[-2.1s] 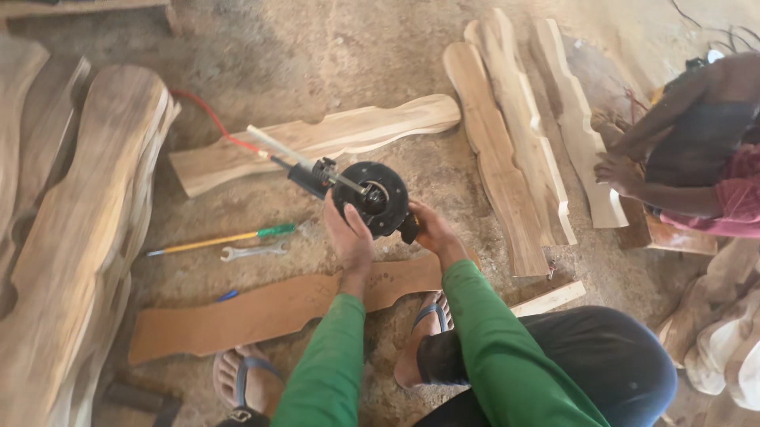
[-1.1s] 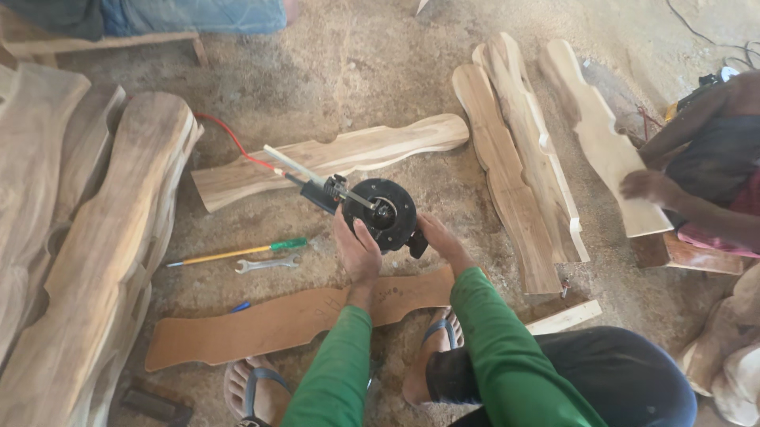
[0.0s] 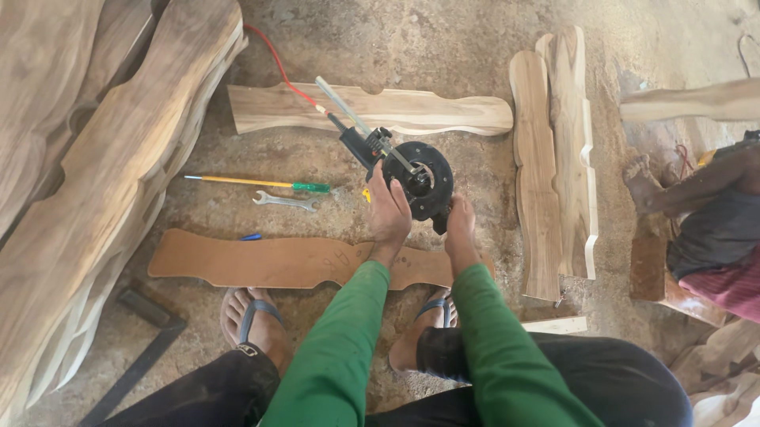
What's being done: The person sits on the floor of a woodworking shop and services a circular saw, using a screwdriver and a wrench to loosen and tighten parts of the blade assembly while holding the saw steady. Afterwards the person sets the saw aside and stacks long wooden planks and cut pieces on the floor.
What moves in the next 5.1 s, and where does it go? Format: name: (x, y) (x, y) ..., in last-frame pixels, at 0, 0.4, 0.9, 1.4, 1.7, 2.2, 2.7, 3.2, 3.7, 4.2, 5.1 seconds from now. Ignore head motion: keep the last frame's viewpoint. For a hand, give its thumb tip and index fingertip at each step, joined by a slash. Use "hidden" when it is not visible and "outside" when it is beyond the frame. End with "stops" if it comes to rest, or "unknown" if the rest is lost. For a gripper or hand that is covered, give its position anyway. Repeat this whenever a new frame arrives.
black and yellow power tool with red cord: (413, 180) (416, 177) (412, 184) (366, 184) (365, 182) (417, 158) (428, 146) (435, 137) (410, 150) (408, 154) (418, 144)
left hand: (395, 182)/(379, 161) (407, 189)/(380, 173) (349, 166)/(335, 153) (292, 195)/(283, 212) (297, 204)/(291, 227) (396, 232)/(399, 243) (440, 221)/(440, 226) (448, 209)/(449, 224) (448, 203)/(451, 219) (448, 203)/(451, 217) (441, 204)/(441, 213)
right hand: (455, 189)/(443, 192) (469, 153)/(469, 155) (452, 196)/(451, 196) (395, 207)/(408, 204) (396, 202)/(408, 199) (456, 148)/(435, 157) (441, 159)/(436, 172) (449, 164)/(440, 172) (449, 169)/(434, 179) (445, 175)/(432, 183) (437, 172)/(428, 178)

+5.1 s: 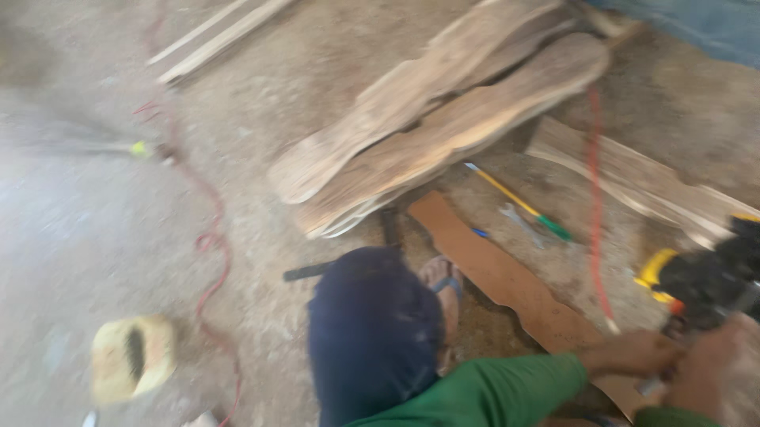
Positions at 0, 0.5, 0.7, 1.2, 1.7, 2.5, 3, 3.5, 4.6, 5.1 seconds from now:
black and yellow power tool with red cord: (715, 279) (756, 302) (749, 304) (722, 296) (722, 292) outside outside hidden hidden hidden
left hand: (702, 359)/(691, 369) (664, 336)/(663, 356) (649, 333)/(648, 346) (619, 326)/(613, 344) (622, 324)/(620, 341) (753, 267)/(749, 261) outside (672, 184)/(662, 155) (477, 247)/(470, 236) (506, 234)/(509, 218)
right hand: (717, 323)/(697, 320) (681, 338)/(638, 327) (674, 328)/(632, 314) (667, 320)/(646, 300) (683, 333)/(649, 306) (729, 316)/(708, 293) (672, 334)/(661, 322) (636, 367)/(630, 355) (580, 426)/(579, 403) outside/(589, 417)

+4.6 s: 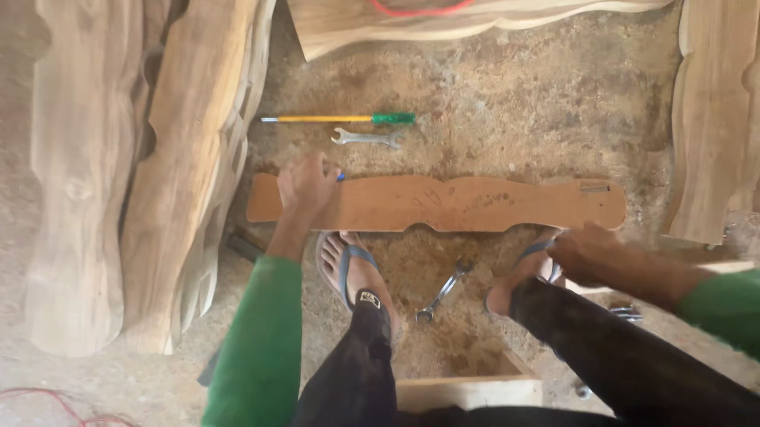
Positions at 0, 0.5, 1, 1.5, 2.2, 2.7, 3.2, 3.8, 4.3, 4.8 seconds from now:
yellow screwdriver with green handle: (338, 119) (338, 119) (339, 151) (343, 142) (549, 220) (671, 400) (669, 362) stops
thin brown curved template board: (430, 203) (430, 203) (430, 203) (430, 203) (430, 203) (430, 203) (430, 203) (430, 209) (440, 241) (435, 240)
left hand: (339, 174)/(325, 168) (352, 140)/(342, 122) (355, 145)/(351, 131) (362, 139)/(359, 130) (422, 241)/(425, 213) (386, 247)/(384, 229) (368, 253)/(366, 240) (357, 230)/(359, 188) (346, 253)/(344, 249) (355, 270)/(362, 259)
right hand: (523, 254)/(511, 234) (536, 251)/(525, 234) (519, 288)/(513, 277) (509, 270)/(501, 253) (566, 249)/(568, 243) (643, 394)/(641, 402) (646, 317)/(682, 312) (503, 229)/(498, 195) (570, 274)/(547, 266) (596, 373)/(571, 362)

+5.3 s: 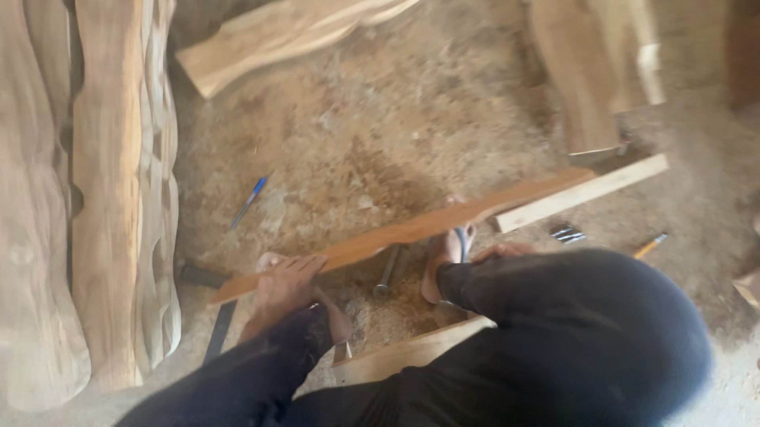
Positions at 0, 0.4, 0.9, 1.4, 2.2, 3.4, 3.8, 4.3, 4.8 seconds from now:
thin brown curved template board: (398, 234) (402, 239) (406, 239) (401, 239) (404, 241) (385, 205) (385, 205) (385, 205) (377, 209)
blue pen: (249, 200) (249, 200) (254, 188) (256, 228) (244, 227) stops
curved wooden plank with golden edge: (107, 166) (107, 166) (107, 166) (107, 166) (112, 124) (392, 155) (388, 141) (370, 130) (363, 140)
left hand: (326, 293)/(336, 271) (343, 289)/(336, 267) (252, 214)/(247, 203) (230, 239)/(226, 241) (183, 225)/(102, 199) (324, 212)/(312, 181) (282, 189)/(291, 167) (311, 206)/(306, 173) (319, 252)/(322, 208)
right hand: (489, 248)/(476, 253) (416, 230)/(414, 216) (415, 219)/(418, 214) (413, 216)/(419, 216) (407, 218)/(419, 220) (459, 170)/(444, 170) (453, 159)/(439, 158) (404, 160)/(412, 122) (401, 163)/(406, 123)

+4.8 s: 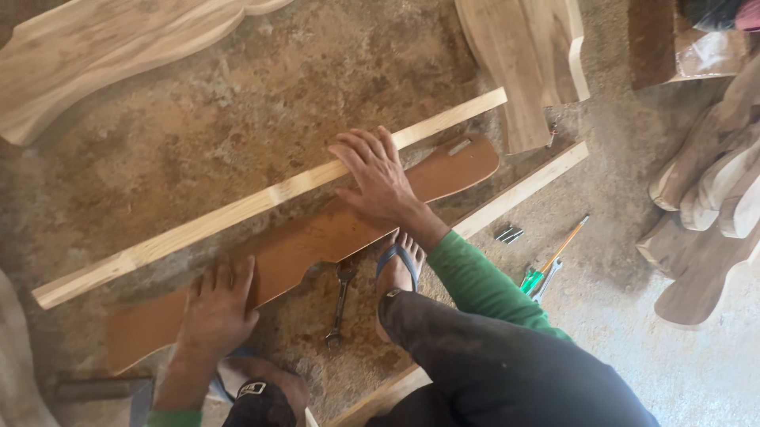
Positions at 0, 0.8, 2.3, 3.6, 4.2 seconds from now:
thin brown curved template board: (315, 241) (292, 167) (288, 198) (297, 186) (276, 187)
curved wooden plank with golden edge: (285, 191) (298, 185) (272, 218) (291, 205) (273, 206)
left hand: (254, 305)/(247, 254) (184, 224)/(173, 223) (239, 250)/(204, 237) (68, 299)/(25, 293) (64, 287)/(42, 278)
right hand: (335, 191)/(334, 143) (357, 148)/(360, 134) (311, 217)/(306, 175) (310, 209)/(324, 173) (307, 199)/(325, 165)

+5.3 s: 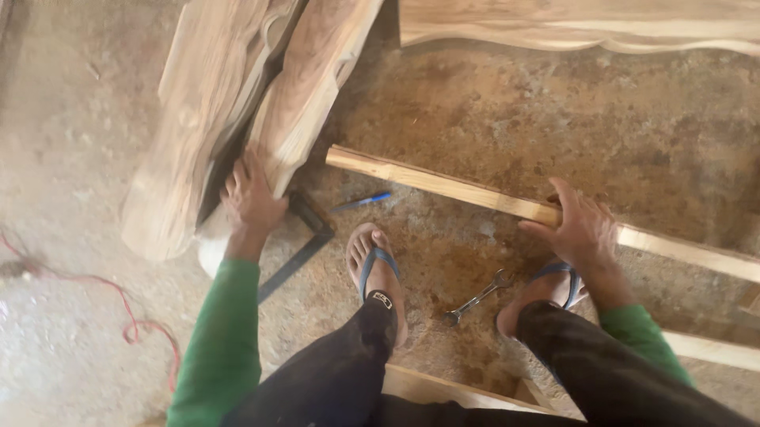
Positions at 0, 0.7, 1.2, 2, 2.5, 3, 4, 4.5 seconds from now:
thin brown curved template board: (528, 198) (512, 189) (512, 189) (512, 189) (518, 168) (512, 189) (533, 196) (516, 194)
curved wooden plank with pale edge: (303, 89) (339, 128) (489, 67) (560, 100) (518, 98) (521, 96) (539, 186) (515, 185)
left hand: (289, 200)/(245, 143) (331, 216)/(332, 184) (393, 193)/(350, 118) (442, 121)/(435, 75) (425, 120)/(413, 95) (426, 119)/(407, 102) (461, 180)/(437, 162) (375, 117)/(371, 107)
right hand: (525, 224)/(556, 181) (533, 167)/(528, 148) (573, 165)/(533, 51) (580, 128)/(578, 91) (550, 190)/(558, 143) (550, 200)/(568, 198) (533, 224)/(583, 177) (535, 227)/(577, 192)

